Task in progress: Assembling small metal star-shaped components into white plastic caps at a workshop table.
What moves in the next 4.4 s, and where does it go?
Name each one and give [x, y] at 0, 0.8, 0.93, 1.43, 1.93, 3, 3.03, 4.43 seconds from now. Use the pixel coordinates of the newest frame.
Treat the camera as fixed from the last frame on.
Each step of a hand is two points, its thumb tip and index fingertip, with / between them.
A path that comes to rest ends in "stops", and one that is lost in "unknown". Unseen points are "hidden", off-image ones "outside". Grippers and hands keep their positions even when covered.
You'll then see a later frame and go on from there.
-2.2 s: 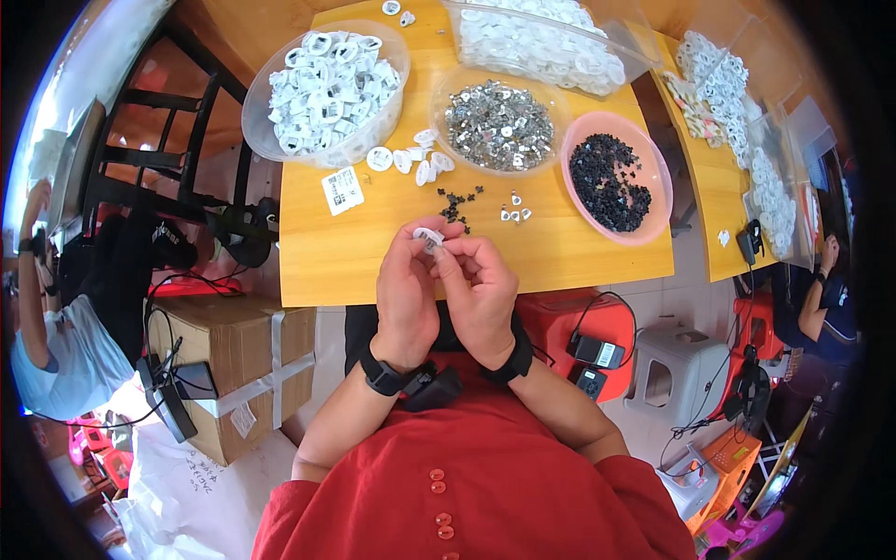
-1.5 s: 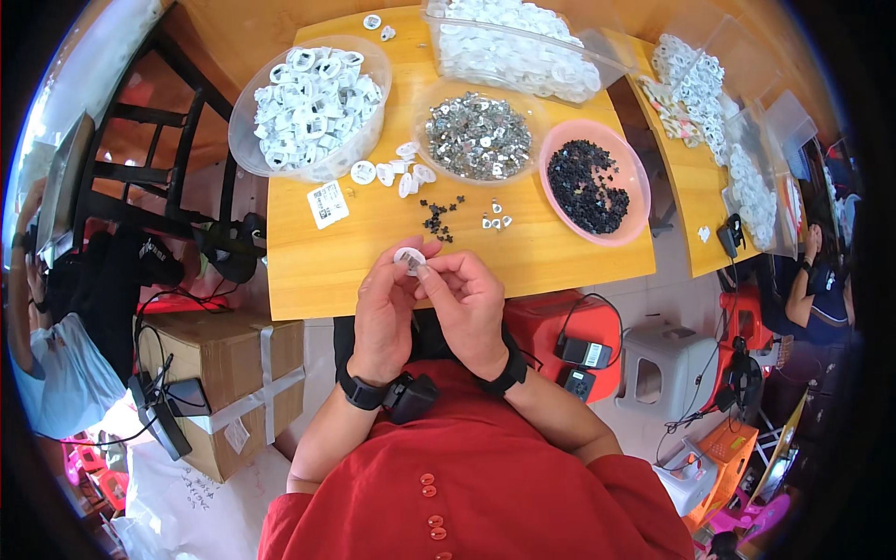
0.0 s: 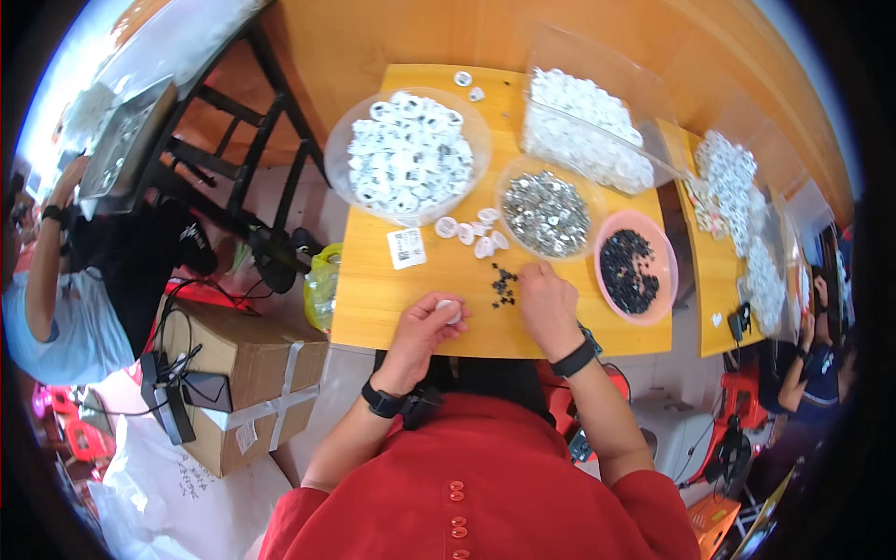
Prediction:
white round plastic cap: [449, 311] [447, 310] [451, 307] [467, 309] [472, 324] [468, 318] stops
left hand: [450, 305]/[459, 302] [447, 298]/[459, 300] [458, 296]/[467, 300] [484, 304]/[488, 305] [475, 306]/[480, 308] [485, 315]/[490, 314] stops
right hand: [531, 283]/[530, 281] [516, 281]/[524, 278] [515, 285]/[525, 281] [510, 317]/[509, 309] [513, 314]/[515, 309] [510, 314]/[513, 313] [510, 315]/[513, 313] [503, 315]/[499, 317]

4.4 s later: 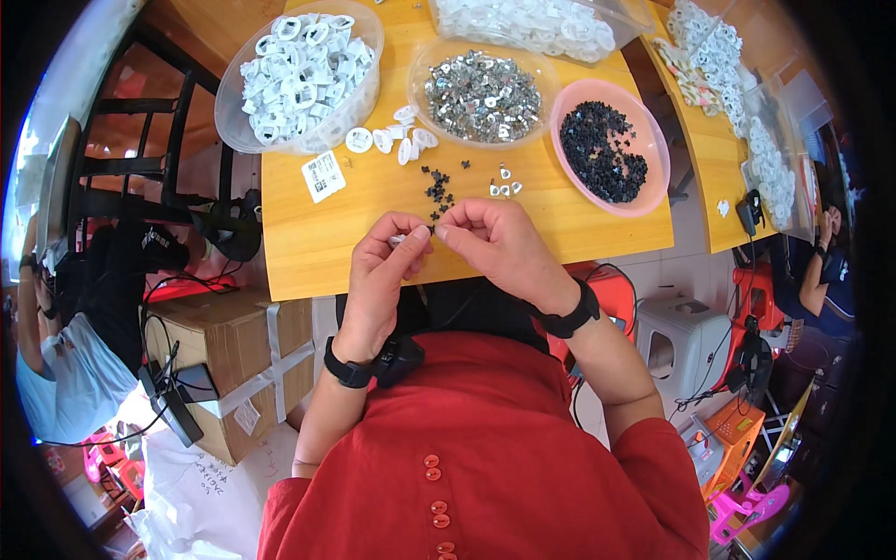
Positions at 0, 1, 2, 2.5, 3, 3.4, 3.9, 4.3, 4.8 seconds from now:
white round plastic cap: [398, 241] hidden [414, 222] [411, 224] [417, 231] [415, 231] [417, 238] [417, 239] [364, 164]
small black star-shaped piece: [431, 230] [427, 227] [448, 219] [439, 225] hidden hidden hidden hidden hidden
left hand: [422, 231]/[425, 232] [414, 226]/[423, 234] [396, 219]/[416, 195] [383, 221]/[414, 203] [400, 232]/[417, 205] [406, 240]/[415, 213] [421, 252]/[419, 223] [419, 248]/[418, 224] [349, 167]/[351, 147]
right hand: [443, 231]/[442, 234] [445, 237]/[444, 229] [463, 223]/[461, 217] [455, 235]/[456, 225] [433, 239]/[443, 235] [434, 245]/[441, 239] [432, 250]/[436, 245] [432, 252]/[438, 244] [463, 237]/[462, 204]

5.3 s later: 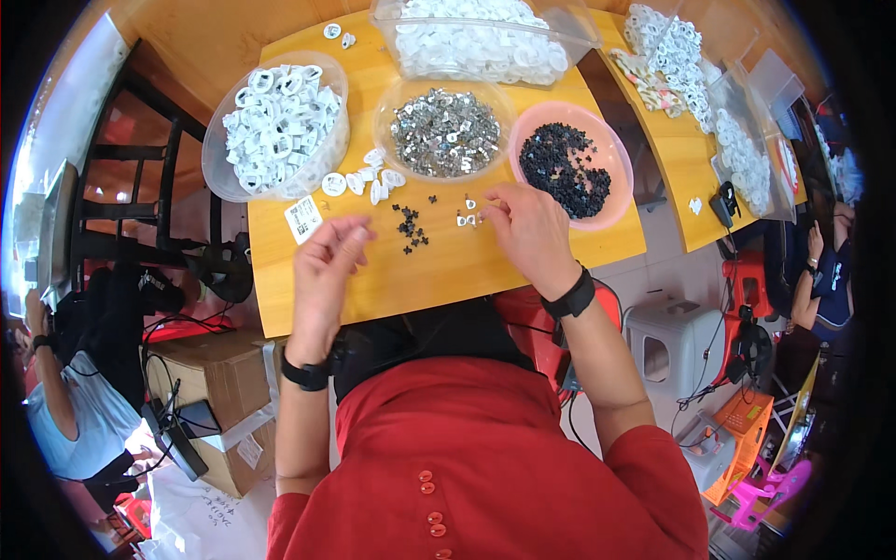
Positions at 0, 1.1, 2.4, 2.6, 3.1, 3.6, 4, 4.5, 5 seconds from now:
white round plastic cap: hidden hidden [383, 261] [384, 264] [402, 278] [386, 280] [389, 284] [397, 285] [383, 285]
small silver metal clip: [480, 217] [480, 217] [480, 217] [480, 212] [428, 253] [413, 256] stops
left hand: [358, 231]/[364, 221] [383, 262]/[383, 250] [374, 264]/[381, 237] [375, 267]/[383, 241] [416, 262]/[431, 260] [412, 265]/[412, 270] [416, 270]/[415, 273] [410, 269]/[415, 270] [411, 270]/[409, 262]
right hand: [491, 211]/[494, 201] [375, 182]/[381, 180] [489, 219]/[490, 206] [490, 215]/[492, 211] [438, 255]/[431, 256] [434, 260]/[429, 255] [430, 264]/[433, 259] [434, 268]/[438, 265] [433, 266]/[426, 264]

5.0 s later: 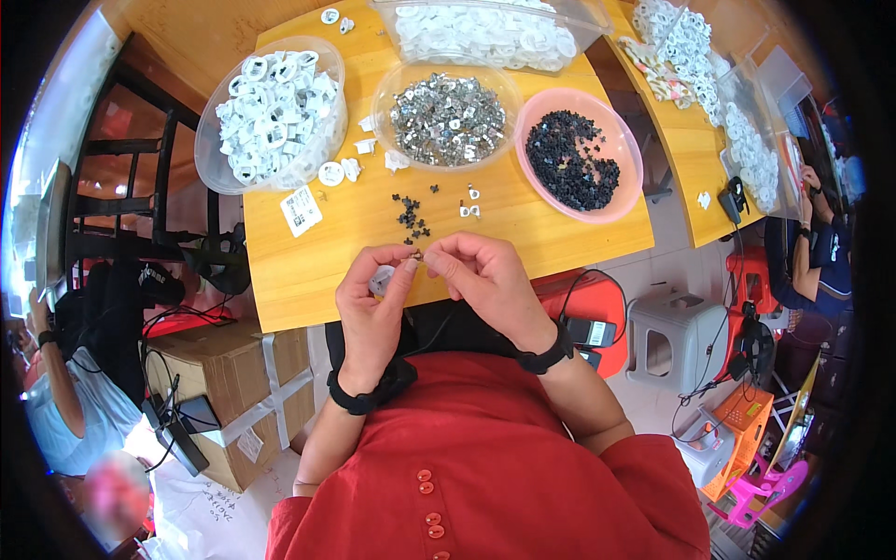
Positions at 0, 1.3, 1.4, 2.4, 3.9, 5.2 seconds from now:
white round plastic cap: [382, 280] [519, 327] [524, 331] hidden [423, 296] [415, 256]
small silver metal clip: [417, 255] [545, 342] [550, 348] hidden [444, 271] [433, 257]
left hand: [412, 264]/[410, 256] [544, 333]/[547, 337] [550, 341]/[553, 345] [562, 362]/[561, 369] [431, 268]/[448, 269] [411, 264]/[417, 237]
right hand: [434, 260]/[428, 257] [285, 482]/[284, 468] [283, 482]/[280, 467] [279, 487]/[276, 469] [470, 277]/[456, 256] [440, 268]/[433, 268]

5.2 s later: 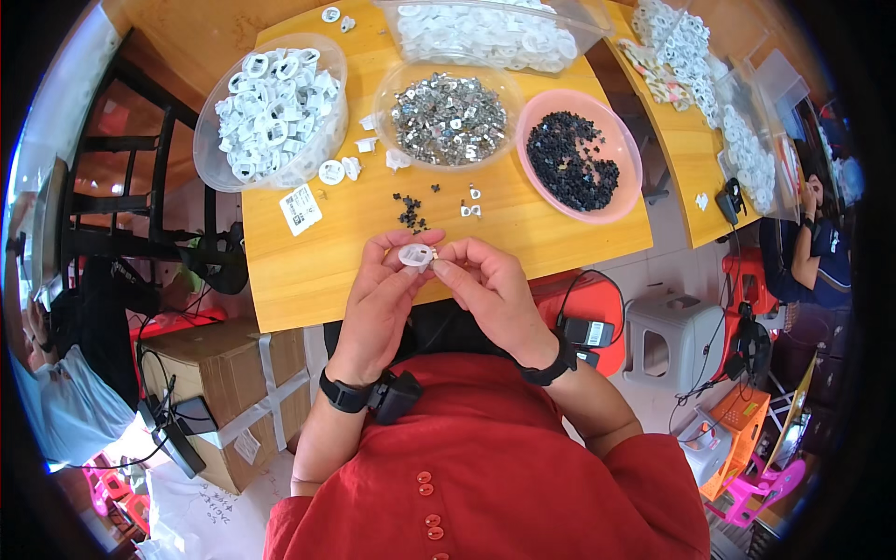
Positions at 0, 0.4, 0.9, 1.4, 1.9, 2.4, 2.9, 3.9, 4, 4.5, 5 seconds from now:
white round plastic cap: [416, 255] [414, 253] [398, 259] [404, 261] [406, 261] [408, 256] [399, 259] [391, 262] [396, 260] stops
small silver metal clip: [434, 256] [426, 262] [418, 266] [409, 263] hidden hidden hidden hidden hidden hidden hidden
left hand: [412, 263]/[418, 235] [413, 267]/[418, 219] [402, 268]/[400, 226] [416, 280]/[399, 239] [414, 279]/[404, 245] [408, 270]/[408, 238] [387, 260]/[401, 237] [375, 263]/[394, 239] [378, 266]/[395, 236] [390, 268]/[388, 235] [402, 280]/[389, 243]
right hand: [441, 266]/[434, 266] [434, 274]/[432, 266] [429, 278]/[433, 269] [429, 267]/[430, 261] [430, 276]/[423, 266] [433, 297]/[415, 268] [422, 267]/[420, 257] [403, 259]/[405, 255] [409, 256]/[409, 253] [409, 267]/[410, 258] [408, 264]/[412, 261]

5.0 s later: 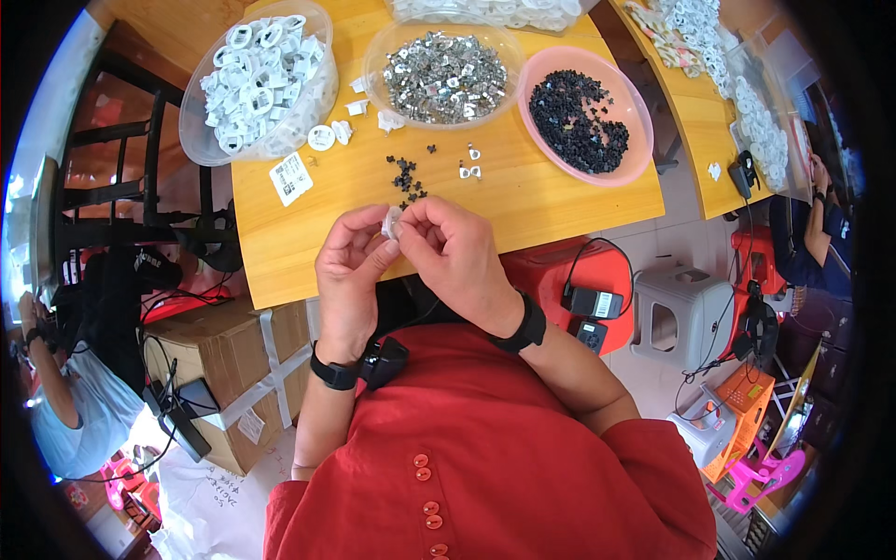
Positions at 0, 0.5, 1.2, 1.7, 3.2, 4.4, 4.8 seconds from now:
white round plastic cap: [392, 223] [399, 225] [398, 221] [374, 220] [381, 231] stops
left hand: [397, 247]/[382, 208] [404, 251]/[396, 210] [389, 235]/[389, 201] [365, 221]/[380, 200] [370, 231]/[379, 221] [377, 236]/[388, 216] [384, 234]/[390, 216]
right hand: [403, 230]/[408, 227] [403, 223]/[408, 232] [420, 210]/[423, 216] [392, 219]/[390, 216] [397, 243]/[403, 236] [408, 237]/[408, 230] [400, 235]/[402, 227]

